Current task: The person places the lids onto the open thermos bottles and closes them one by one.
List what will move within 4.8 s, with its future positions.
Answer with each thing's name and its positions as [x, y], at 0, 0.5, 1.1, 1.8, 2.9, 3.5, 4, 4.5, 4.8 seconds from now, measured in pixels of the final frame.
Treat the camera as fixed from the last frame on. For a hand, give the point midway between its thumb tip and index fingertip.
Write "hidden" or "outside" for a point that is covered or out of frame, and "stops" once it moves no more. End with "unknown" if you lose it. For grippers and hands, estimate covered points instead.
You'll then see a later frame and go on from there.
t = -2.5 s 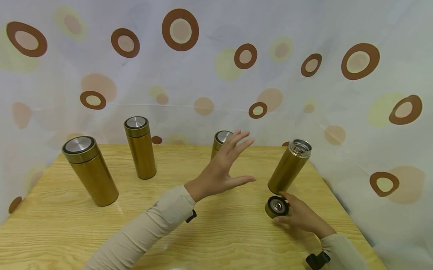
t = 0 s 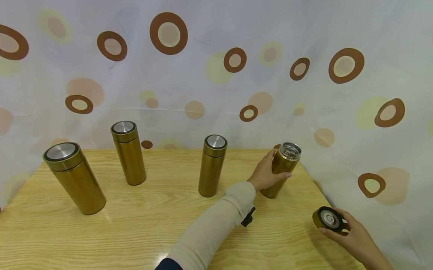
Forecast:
gold thermos lid with steel top: [327, 219] [327, 219] [330, 215] [340, 165] [293, 145] stops
right hand: [327, 213] [326, 213] [330, 210] [341, 162] [287, 143] stops

